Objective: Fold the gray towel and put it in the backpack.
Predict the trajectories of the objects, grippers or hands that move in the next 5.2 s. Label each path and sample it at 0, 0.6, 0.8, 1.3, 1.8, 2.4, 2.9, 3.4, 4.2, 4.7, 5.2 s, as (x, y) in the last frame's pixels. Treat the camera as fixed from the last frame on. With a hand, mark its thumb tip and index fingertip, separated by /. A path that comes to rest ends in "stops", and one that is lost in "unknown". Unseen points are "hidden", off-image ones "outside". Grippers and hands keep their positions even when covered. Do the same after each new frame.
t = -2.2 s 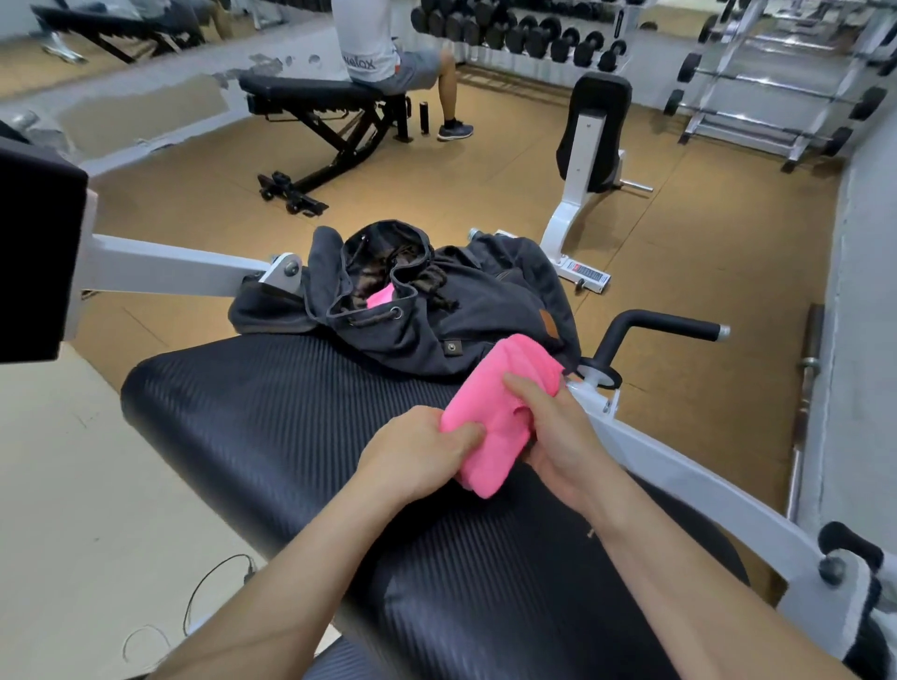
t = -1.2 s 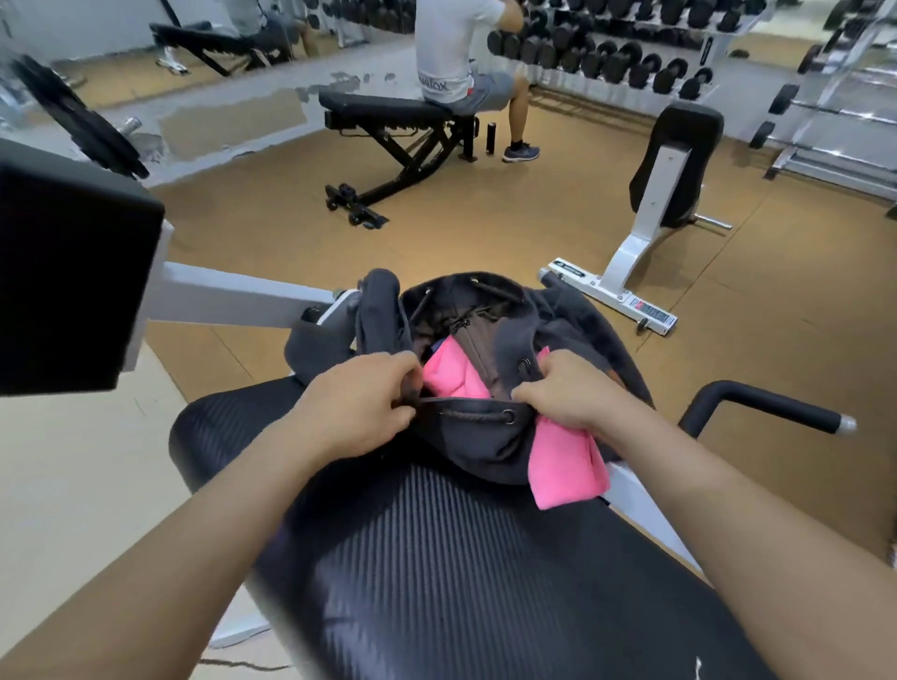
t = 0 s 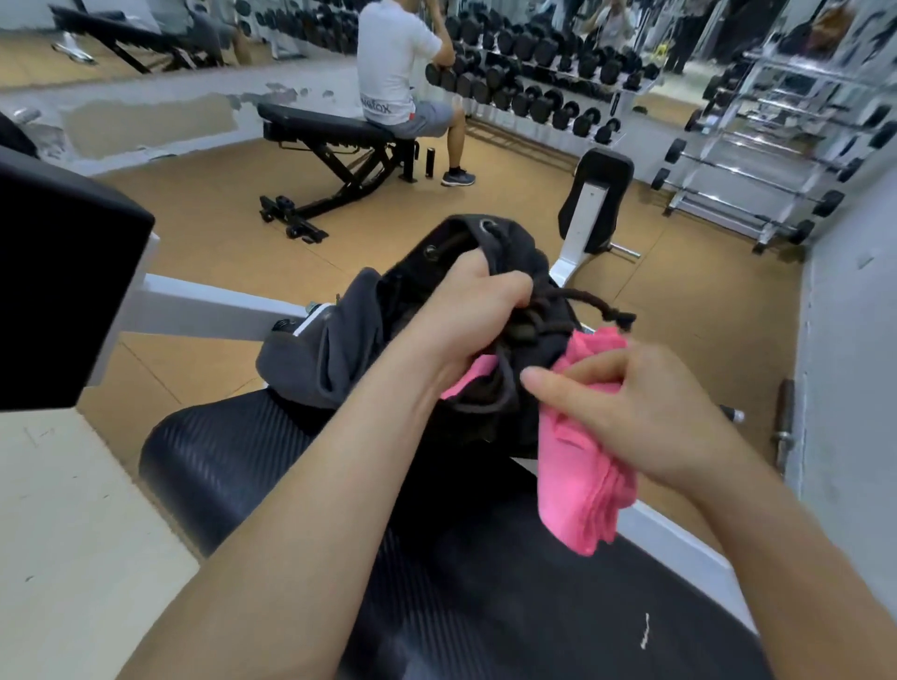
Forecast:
pink towel: (582, 456) (403, 382) (435, 382) (438, 392) (465, 330) (457, 351) (472, 332) (492, 380) (478, 385) (477, 385) (449, 389)
dark gray backpack: (428, 329) (405, 407) (418, 410) (438, 409) (462, 395) (477, 391) (474, 389) (478, 393) (482, 393) (464, 390) (464, 390)
left hand: (521, 297)/(533, 290) (469, 463)/(501, 408) (454, 432)/(432, 433) (436, 330)/(435, 355) (424, 351)/(444, 305) (441, 390)/(447, 396) (493, 377)/(493, 379) (496, 357)/(493, 371) (459, 386)/(489, 389) (480, 370)/(492, 385) (468, 437)/(487, 426)
right hand: (522, 372)/(540, 402) (414, 368)/(370, 367) (458, 354)/(384, 311) (428, 363)/(431, 350) (522, 293)/(492, 273) (537, 280)/(507, 263) (555, 292)/(530, 279) (551, 325)/(525, 310) (528, 370)/(542, 318) (539, 350)/(542, 312) (548, 415)/(541, 372)

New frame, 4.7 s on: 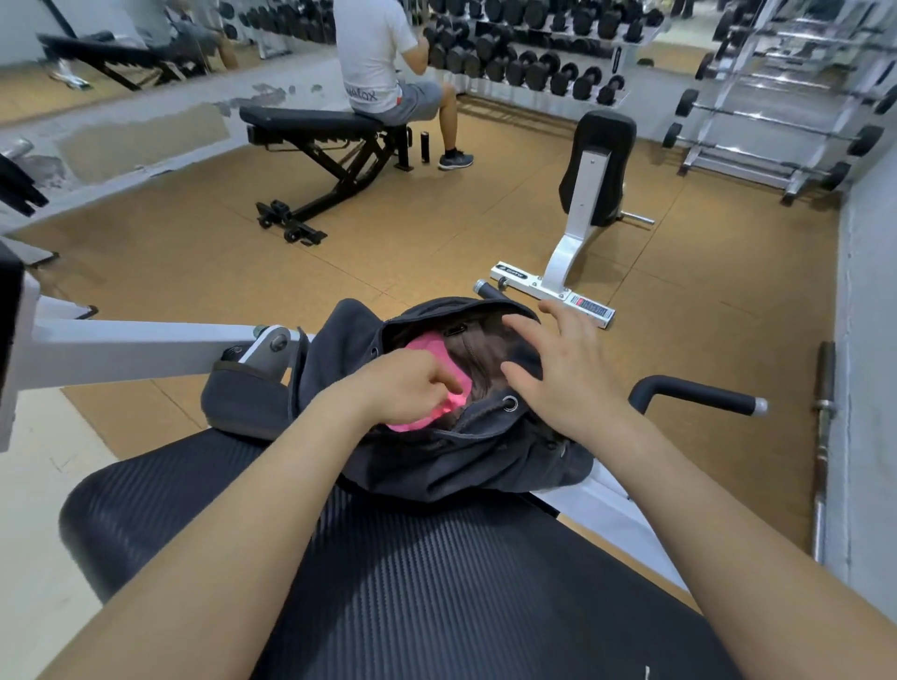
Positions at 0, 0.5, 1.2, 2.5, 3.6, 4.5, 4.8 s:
pink towel: (437, 407) (398, 398) stops
left hand: (441, 389)/(458, 403) (408, 485)/(435, 467) outside unknown
right hand: (506, 361)/(508, 315) (513, 443)/(506, 389) outside unknown

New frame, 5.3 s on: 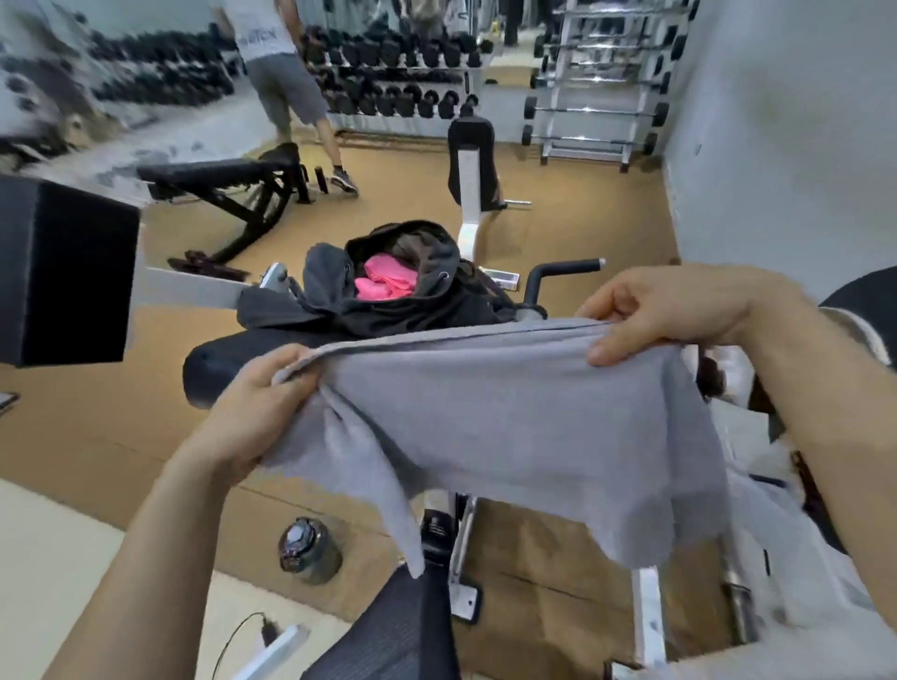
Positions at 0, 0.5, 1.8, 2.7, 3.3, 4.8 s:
gray towel: (505, 421) (412, 294) (426, 402) (415, 366) (397, 389) (389, 364)
left hand: (324, 371)/(333, 382) (250, 332)/(268, 299) (266, 372)/(250, 382) (243, 342)/(268, 308) (182, 353)/(189, 321) (473, 364)/(469, 386)
right hand: (581, 370)/(566, 363) (554, 304)/(555, 313) (331, 311)/(342, 322) (304, 348)/(274, 351) (317, 259)/(303, 260) (456, 340)/(442, 334)

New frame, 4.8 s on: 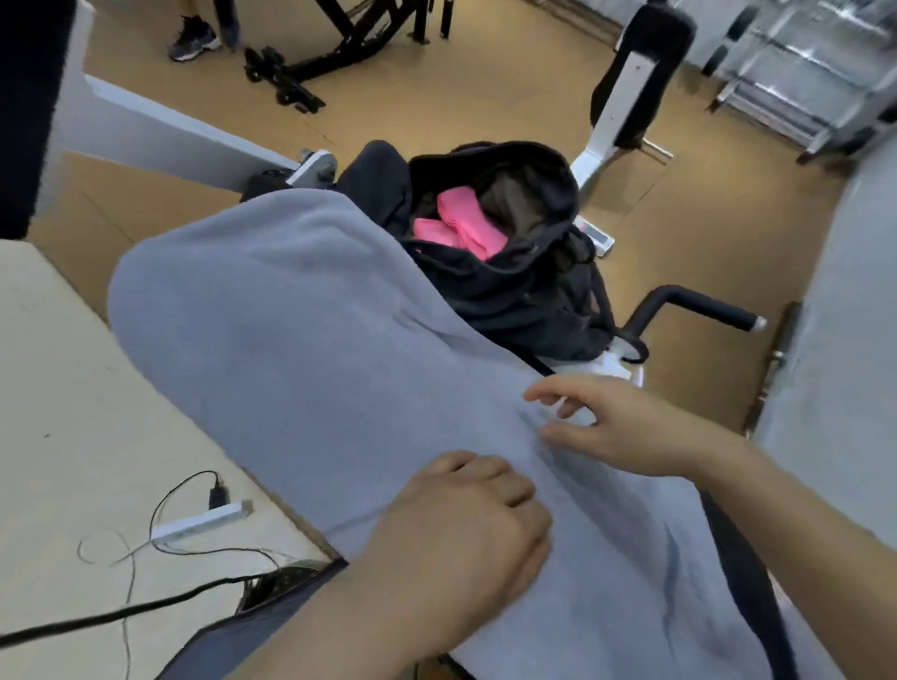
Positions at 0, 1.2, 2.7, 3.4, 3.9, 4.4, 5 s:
gray towel: (421, 407) (490, 486) (384, 412) (389, 430) (401, 424) (358, 434) (594, 386)
left hand: (547, 531)/(522, 547) outside (104, 450)/(101, 432) (166, 320)/(181, 331) (178, 331)/(177, 350) (109, 300)/(115, 337) (644, 213)/(551, 277)
right hand: (533, 427)/(516, 395) (787, 536)/(782, 542) (355, 200)/(345, 214) (270, 289)/(237, 293) (302, 289)/(291, 282) (381, 284)/(417, 284) (865, 282)/(885, 329)

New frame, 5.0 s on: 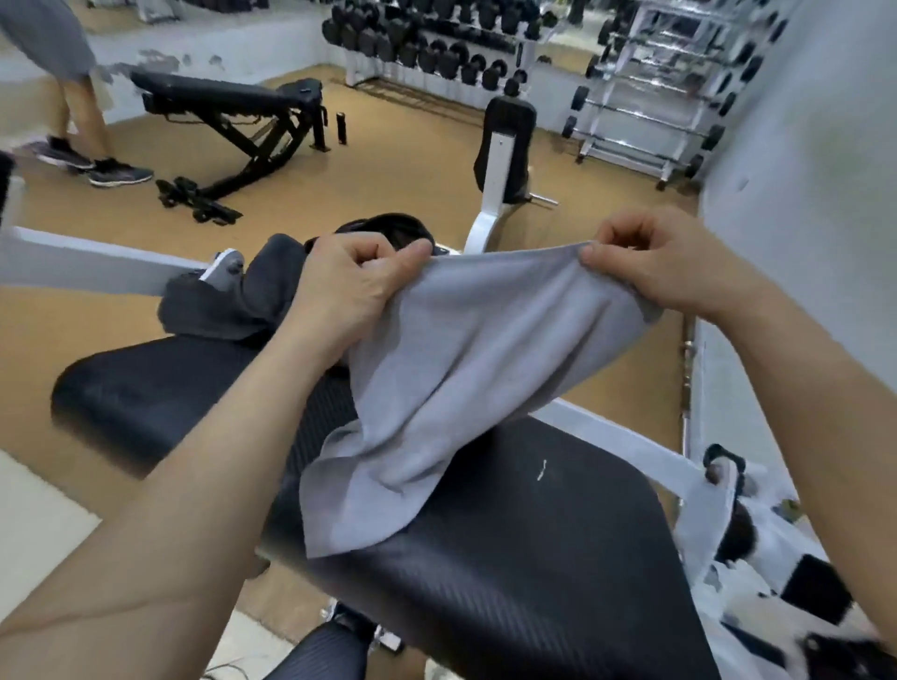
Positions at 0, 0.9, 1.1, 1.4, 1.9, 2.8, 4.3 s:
gray towel: (455, 365) (498, 446) (500, 441) (506, 441) (490, 434) (505, 466) (498, 283)
left hand: (428, 238)/(387, 289) (340, 423)/(362, 429) (358, 441)/(379, 415) (366, 398)/(376, 395) (356, 411)/(361, 408) (338, 413)/(351, 408) (362, 216)/(377, 200)
right hand: (578, 252)/(594, 276) (551, 563)/(517, 505) (556, 571)/(564, 555) (556, 551)/(574, 550) (441, 501)/(432, 483) (473, 371)/(465, 363) (662, 246)/(626, 230)

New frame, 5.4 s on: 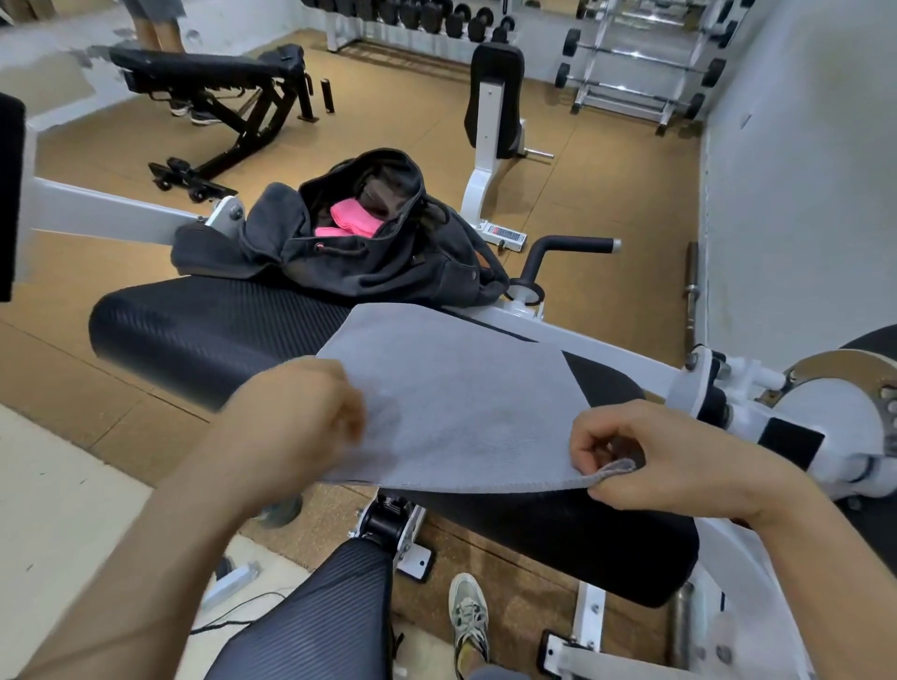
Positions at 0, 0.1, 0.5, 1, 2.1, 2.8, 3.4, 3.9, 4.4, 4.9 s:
gray towel: (455, 400) (432, 375) (440, 397) (423, 384) (394, 419) (374, 441) (408, 359) (407, 373) (405, 374) (413, 339)
left hand: (346, 420)/(361, 431) (502, 443)/(498, 420) (590, 451)/(557, 466) (482, 395)/(494, 409) (339, 438)/(322, 410) (364, 555)/(374, 450) (339, 294)/(329, 358) (346, 330)/(360, 330) (351, 412)/(399, 346) (370, 329)/(358, 321)
right hand: (595, 489)/(594, 487) (586, 478)/(585, 479) (590, 421)/(548, 390) (506, 259)/(499, 267) (361, 327)/(359, 309) (424, 520)/(404, 418) (466, 310)/(443, 329) (445, 334)/(432, 298) (427, 355)/(403, 327) (443, 344)/(435, 305)

